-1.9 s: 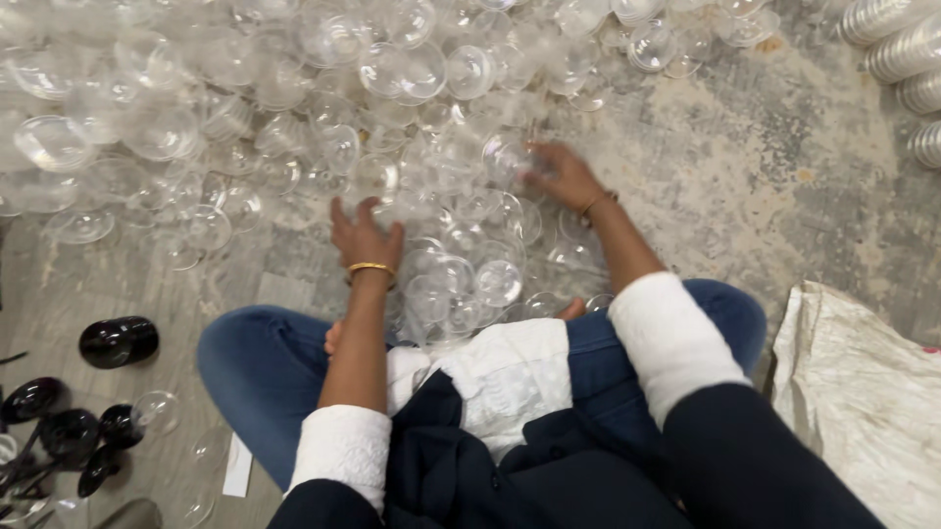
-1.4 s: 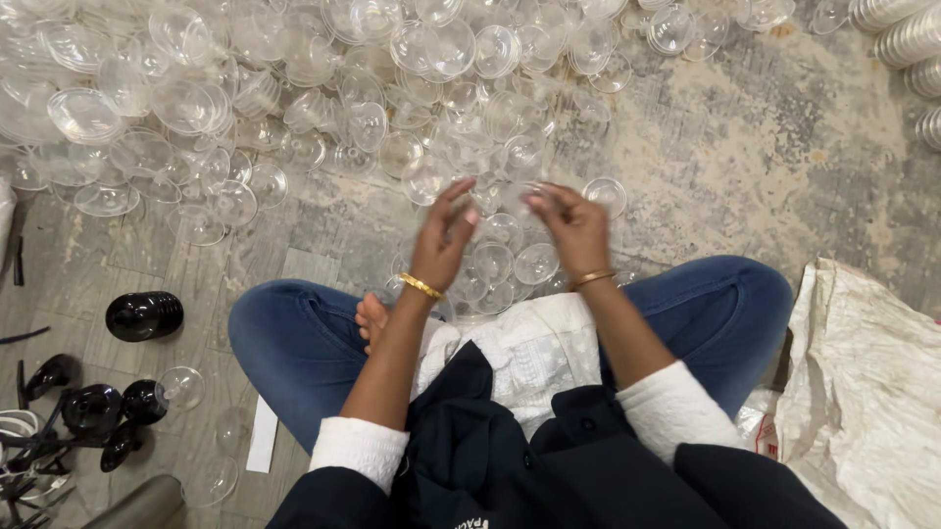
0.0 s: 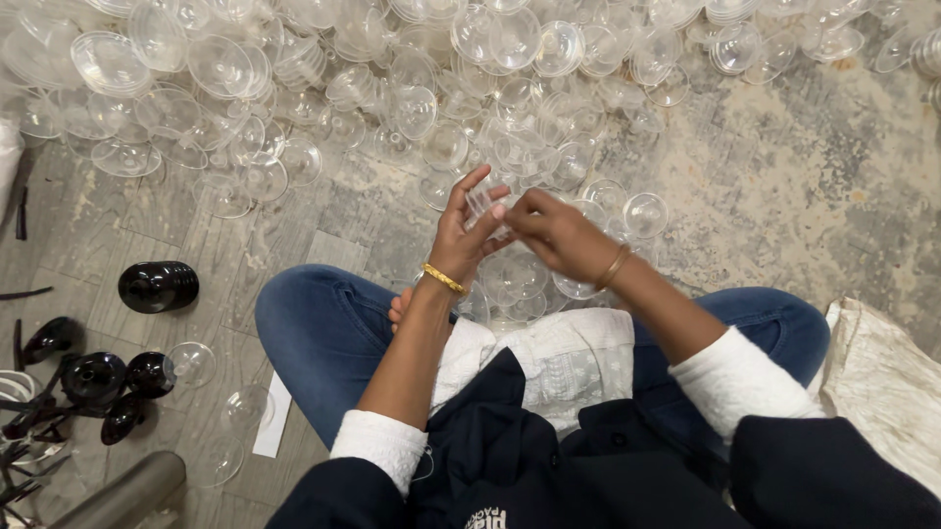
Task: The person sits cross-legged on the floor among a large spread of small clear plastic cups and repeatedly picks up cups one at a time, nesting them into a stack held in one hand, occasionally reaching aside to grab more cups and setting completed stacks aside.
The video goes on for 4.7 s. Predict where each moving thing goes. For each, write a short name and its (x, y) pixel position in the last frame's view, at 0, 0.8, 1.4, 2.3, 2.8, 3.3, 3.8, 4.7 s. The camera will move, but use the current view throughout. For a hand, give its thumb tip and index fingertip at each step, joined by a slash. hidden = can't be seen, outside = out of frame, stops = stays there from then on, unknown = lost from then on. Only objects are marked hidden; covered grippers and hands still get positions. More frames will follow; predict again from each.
stack of clear plastic cups: (487, 203) (497, 198) (489, 186) (497, 197) (489, 183) (484, 178) (505, 201) (742, 217)
left hand: (500, 211)/(485, 172) (510, 207)/(497, 172) (520, 212)/(493, 169) (532, 217)/(508, 166) (510, 205)/(491, 161) (499, 198)/(483, 159) (498, 206)/(491, 174) (498, 168)/(500, 156)
right hand: (522, 238)/(499, 217) (529, 224)/(519, 206) (534, 131)/(582, 72) (596, 176)/(626, 144) (558, 152)/(550, 142) (555, 131)/(570, 84) (545, 218)/(538, 181) (750, 231)/(766, 197)

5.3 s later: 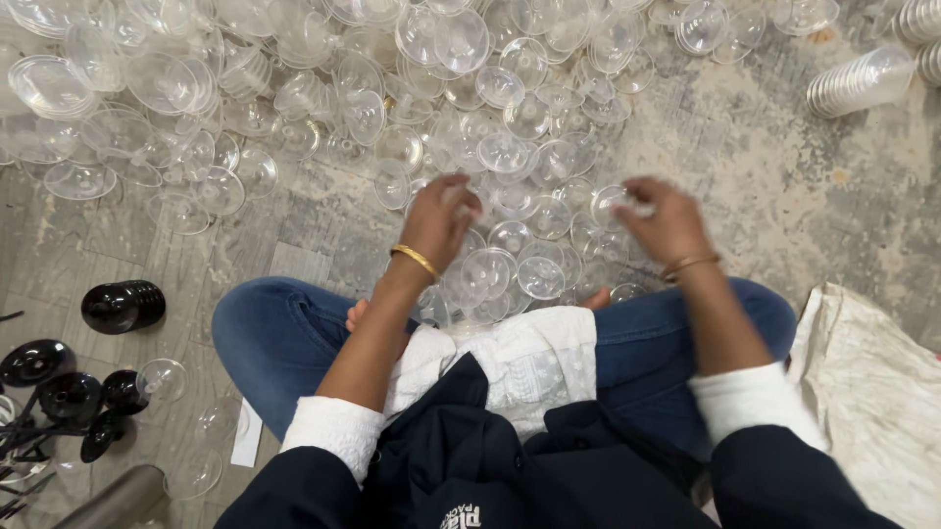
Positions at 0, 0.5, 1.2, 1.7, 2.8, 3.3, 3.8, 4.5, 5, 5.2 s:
stack of clear plastic cups: hidden (426, 225) (450, 257) (414, 257) (412, 257) (410, 193) (392, 185) (424, 226) (572, 257) (746, 226)
left hand: (472, 214)/(474, 208) (396, 194)/(410, 162) (466, 220)/(461, 189) (444, 213)/(433, 192) (439, 205)/(433, 195) (421, 179)/(415, 165) (395, 182)/(402, 155) (431, 196)/(431, 169) (539, 195)/(552, 174) (513, 261)/(506, 211)
right hand: (621, 211)/(632, 188) (567, 242)/(576, 200) (489, 251)/(474, 221) (482, 211)/(476, 194) (468, 235)/(449, 211) (447, 179)/(446, 156) (410, 44)/outside (473, 189)/(470, 182) (560, 257)/(576, 198) (732, 230)/(753, 187)

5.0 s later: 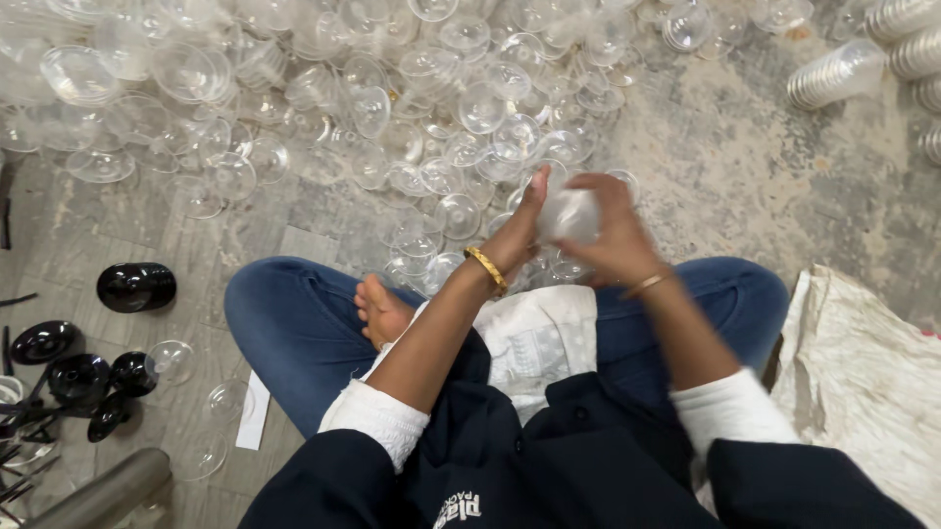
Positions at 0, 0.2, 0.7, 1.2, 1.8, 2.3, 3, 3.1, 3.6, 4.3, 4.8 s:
stack of clear plastic cups: (570, 216) (734, 200) (890, 98) (887, 86) hidden hidden hidden hidden hidden hidden hidden
stack of clear plastic cups: hidden hidden hidden hidden hidden hidden (424, 188) (421, 188) (412, 171) (474, 201) (477, 208)
left hand: (538, 177)/(549, 163) (514, 242)/(507, 196) (413, 295)/(380, 243) (417, 272)/(383, 223) (445, 228)/(445, 227) (476, 294)/(473, 294) (409, 174)/(414, 151) (394, 168)/(407, 152) (397, 172)/(382, 142) (472, 208)/(461, 175) (471, 192)/(465, 174)
right hand: (558, 242)/(572, 184) (722, 218)/(741, 178) (833, 132)/(855, 122) (539, 225)/(547, 177) (512, 234)/(550, 164) (516, 296)/(538, 218) (474, 288)/(490, 261) (489, 241)/(497, 233) (456, 276)/(444, 247) (498, 173)/(497, 179) (494, 200)/(495, 188)

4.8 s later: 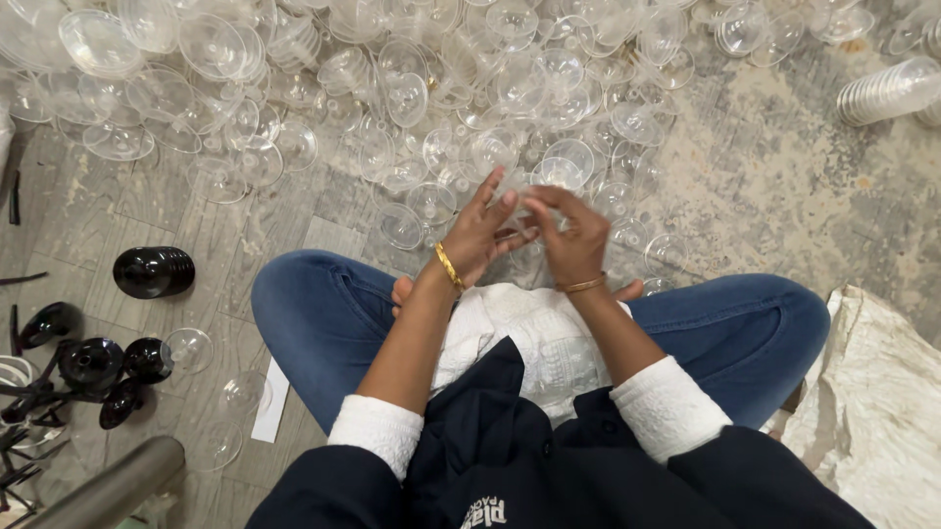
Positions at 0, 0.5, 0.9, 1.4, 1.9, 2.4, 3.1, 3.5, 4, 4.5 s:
stack of clear plastic cups: (510, 210) (500, 206) (485, 190) (501, 198) (479, 191) (488, 183) (463, 172) (512, 194) (510, 191) (495, 190)
left hand: (506, 193)/(496, 172) (483, 180)/(498, 168) (495, 187)/(483, 155) (512, 199)/(499, 155) (494, 185)/(474, 148) (513, 199)/(490, 146) (485, 177)/(457, 141) (526, 218)/(512, 164) (518, 209)/(508, 161) (481, 174)/(489, 154)
right hand: (531, 203)/(532, 191) (519, 212)/(518, 202) (551, 129)/(574, 110) (524, 210)/(537, 192) (518, 178)/(528, 160) (516, 202)/(516, 182) (519, 48)/(522, 33) (543, 150)/(529, 154) (560, 152)/(552, 147) (546, 146)/(550, 136)

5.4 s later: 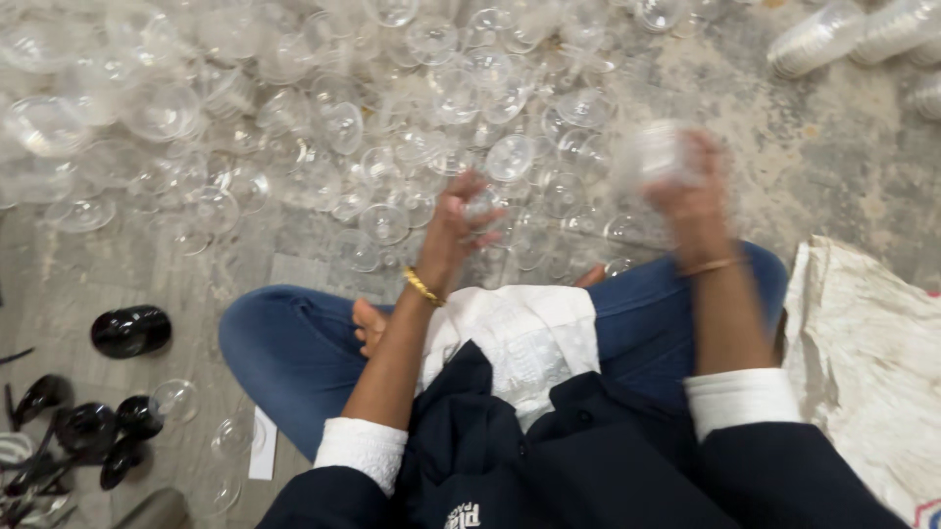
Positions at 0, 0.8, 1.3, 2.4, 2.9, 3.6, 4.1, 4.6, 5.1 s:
stack of clear plastic cups: hidden hidden (412, 176) (436, 207) (432, 208) (442, 222) (411, 212) (455, 217) (445, 204)
left hand: (452, 198)/(468, 174) (330, 218)/(287, 219) (419, 191)/(391, 158) (442, 193)/(430, 180) (409, 185)/(413, 156) (426, 197)/(429, 184) (416, 193)/(399, 182) (469, 216)/(453, 174) (470, 204)/(449, 173)
right hand: (655, 191)/(687, 139) (716, 135)/(771, 104) (528, 196)/(540, 149) (501, 199)/(506, 184) (495, 203)/(505, 176) (466, 236)/(447, 215) (470, 161)/(463, 151) (467, 192)/(460, 182) (483, 156)/(478, 126)

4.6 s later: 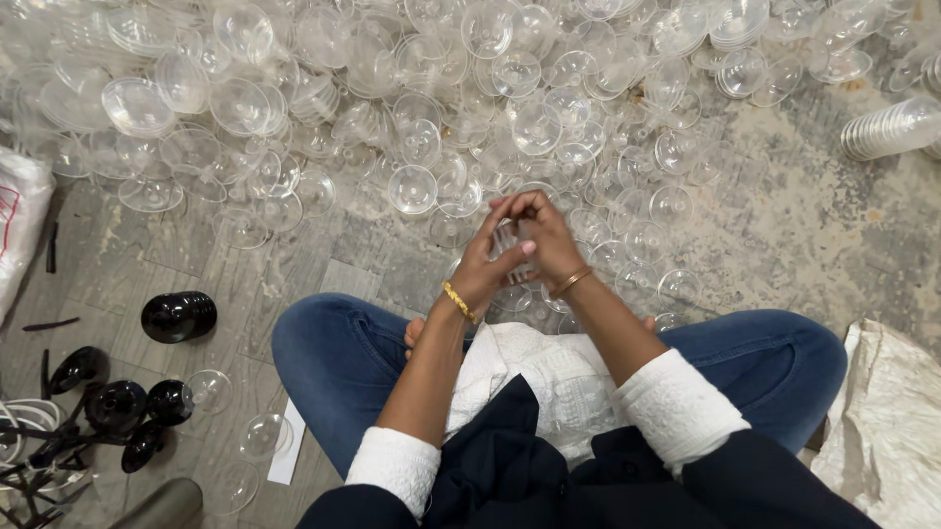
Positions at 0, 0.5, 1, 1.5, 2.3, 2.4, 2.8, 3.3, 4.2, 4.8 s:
stack of clear plastic cups: (509, 247) (500, 233) (507, 229) (474, 220) (518, 238) (521, 239) (512, 230) (512, 221) (866, 281) outside
left hand: (527, 250)/(513, 204) (526, 236)/(509, 203) (519, 227)/(504, 189) (478, 205)/(460, 186) (521, 237)/(522, 204) (529, 244)/(528, 207) (514, 228)/(511, 196) (503, 219)/(503, 192) (445, 209)/(440, 192) (468, 251)/(426, 217)
right hand: (522, 223)/(518, 213) (544, 191)/(546, 162) (539, 210)/(546, 187) (510, 177)/(494, 142) (537, 198)/(525, 188) (537, 193)/(525, 186) (591, 150)/(592, 117) (546, 218)/(550, 196) (884, 281)/(880, 262) (741, 198)/(771, 189)

